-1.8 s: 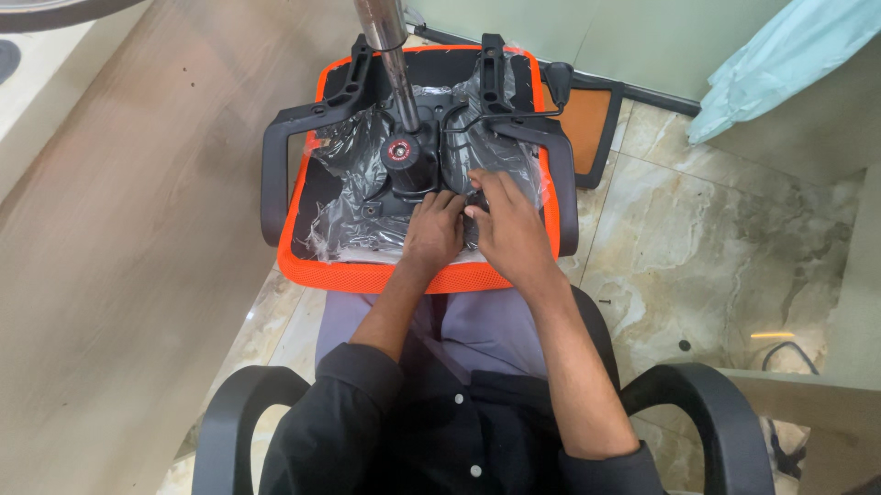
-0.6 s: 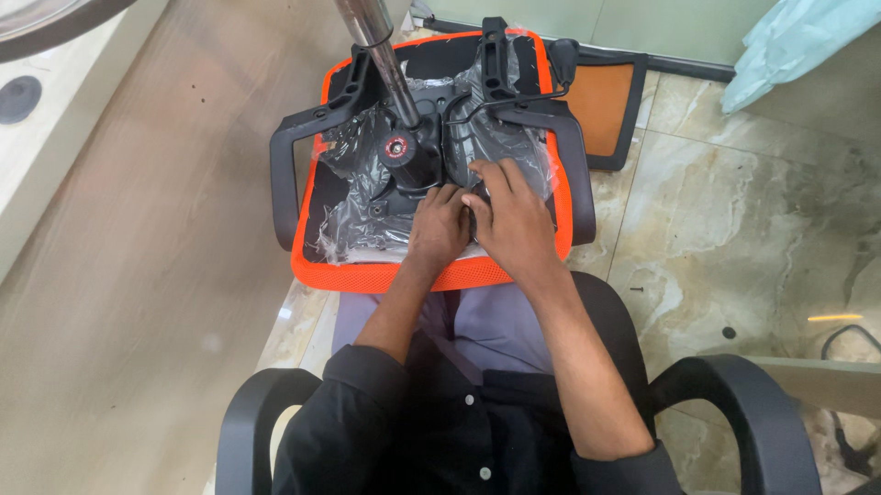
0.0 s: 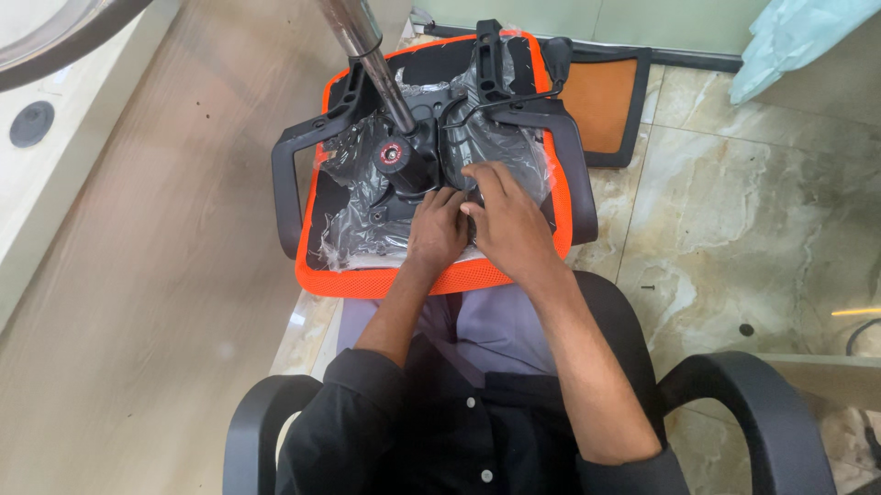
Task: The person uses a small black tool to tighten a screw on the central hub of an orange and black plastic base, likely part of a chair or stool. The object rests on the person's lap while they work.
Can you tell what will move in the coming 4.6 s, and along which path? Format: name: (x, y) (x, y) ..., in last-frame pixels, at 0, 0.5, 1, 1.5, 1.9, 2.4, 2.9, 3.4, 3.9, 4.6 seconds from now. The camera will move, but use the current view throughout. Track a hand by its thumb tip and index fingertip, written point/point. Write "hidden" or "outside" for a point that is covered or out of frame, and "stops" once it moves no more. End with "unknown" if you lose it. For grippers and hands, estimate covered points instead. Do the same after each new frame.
small black screwdriver with a silver end cap: (474, 197) (469, 196) (465, 198) (471, 196) (488, 182) (489, 183) (486, 188) (489, 186) (471, 198) (472, 199)
right hand: (465, 205)/(466, 169) (464, 207)/(468, 168) (460, 211)/(453, 173) (466, 209)/(466, 167) (471, 187)/(490, 146) (488, 193)/(490, 158) (487, 198)/(488, 159) (473, 186)/(491, 166) (454, 195)/(467, 176) (461, 201)/(468, 175)

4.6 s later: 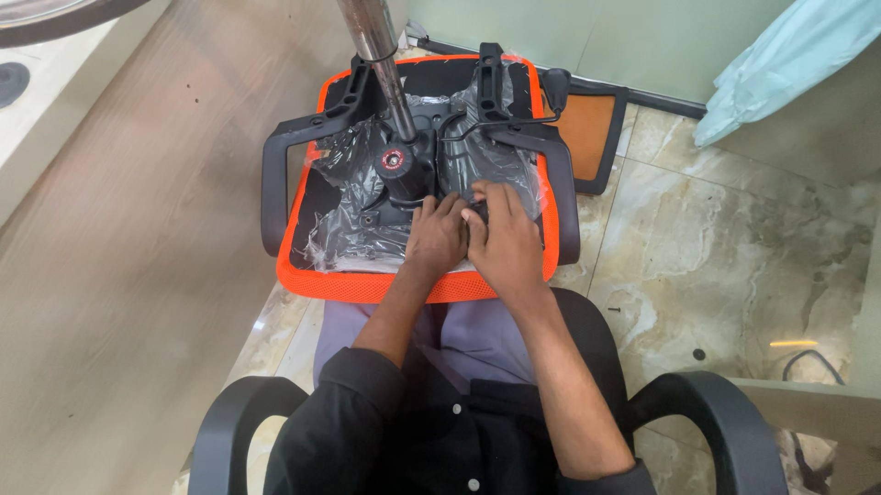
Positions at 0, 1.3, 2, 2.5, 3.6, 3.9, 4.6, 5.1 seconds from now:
small black screwdriver with a silver end cap: (479, 209) (486, 202) (484, 204) (486, 203) (485, 197) (485, 200) (488, 193) (499, 194)
right hand: (468, 211)/(476, 186) (472, 208)/(489, 175) (476, 214)/(485, 172) (476, 211)/(488, 170) (469, 205)/(489, 170) (474, 212)/(483, 174) (476, 195)/(489, 180) (484, 184)/(508, 180)

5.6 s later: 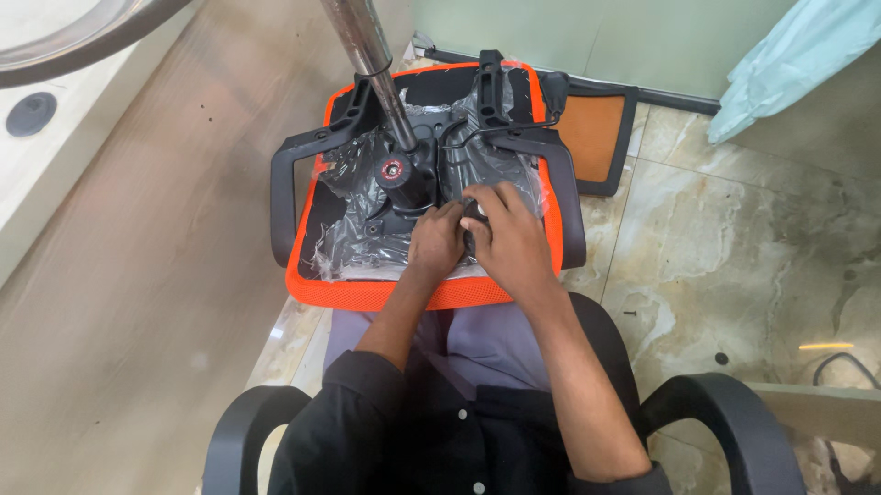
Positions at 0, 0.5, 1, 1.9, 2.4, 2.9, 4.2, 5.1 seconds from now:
small black screwdriver with a silver end cap: (474, 210) (474, 208) (486, 204) (486, 204) (484, 200) (488, 196) (487, 204) (487, 205)
right hand: (470, 224)/(470, 196) (469, 220)/(469, 184) (477, 215)/(490, 186) (471, 210)/(493, 183) (476, 211)/(486, 176) (466, 202)/(496, 184) (483, 215)/(490, 175) (480, 214)/(489, 173)

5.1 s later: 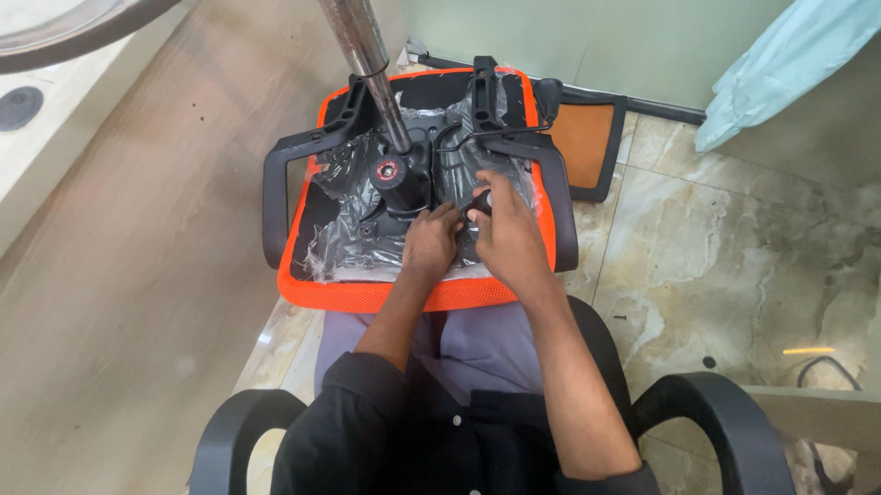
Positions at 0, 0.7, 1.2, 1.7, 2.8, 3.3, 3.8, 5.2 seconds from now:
small black screwdriver with a silver end cap: (479, 203) (481, 202) (480, 202) (484, 206) (464, 210) (463, 217) (468, 218) (474, 219)
right hand: (472, 212)/(482, 172) (459, 191)/(489, 187) (464, 200)/(485, 191) (471, 202)/(491, 195) (447, 216)/(463, 193) (459, 228)/(461, 195) (463, 228)/(467, 197) (466, 230)/(473, 201)

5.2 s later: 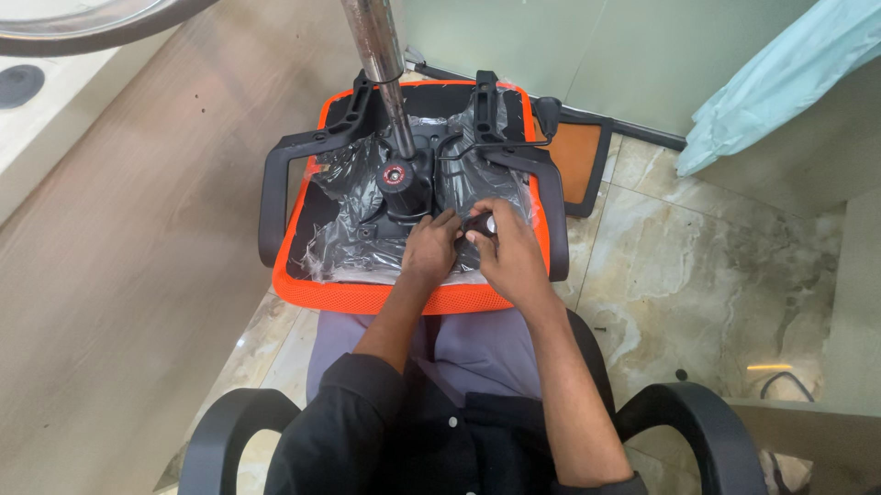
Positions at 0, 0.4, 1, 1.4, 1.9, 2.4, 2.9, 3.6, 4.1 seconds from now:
right hand: (472, 235)/(479, 206) (471, 233)/(479, 206) (471, 226)/(490, 201) (470, 228)/(477, 192) (473, 223)/(481, 204) (487, 231)/(488, 202) (476, 220)/(507, 214) (460, 229)/(473, 208) (461, 246)/(464, 222)

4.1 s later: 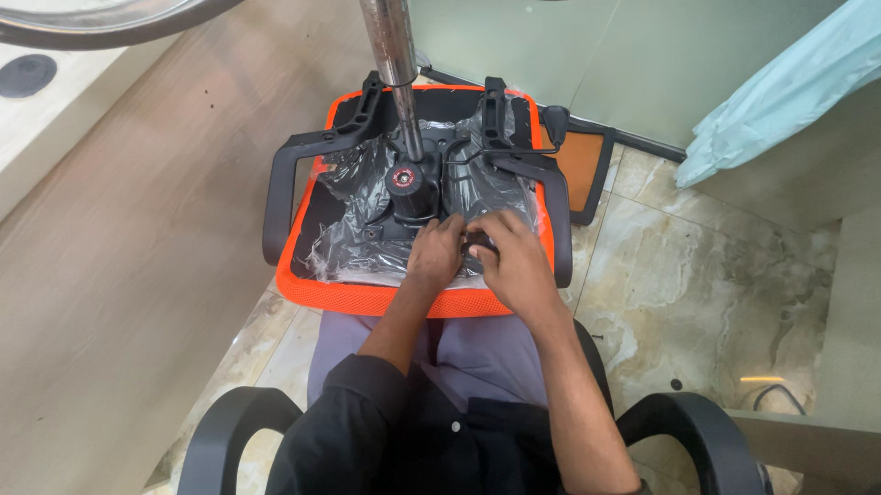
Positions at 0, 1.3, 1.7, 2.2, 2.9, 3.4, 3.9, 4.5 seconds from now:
small black screwdriver with a silver end cap: (478, 239) (486, 230) (488, 229) (486, 223) (485, 225) (480, 227) stops
right hand: (469, 251)/(473, 227) (464, 231)/(489, 197) (475, 228)/(486, 201) (475, 226)/(488, 197) (474, 226)/(489, 203) (475, 239)/(480, 199) (477, 240)/(484, 201) (464, 234)/(480, 208)

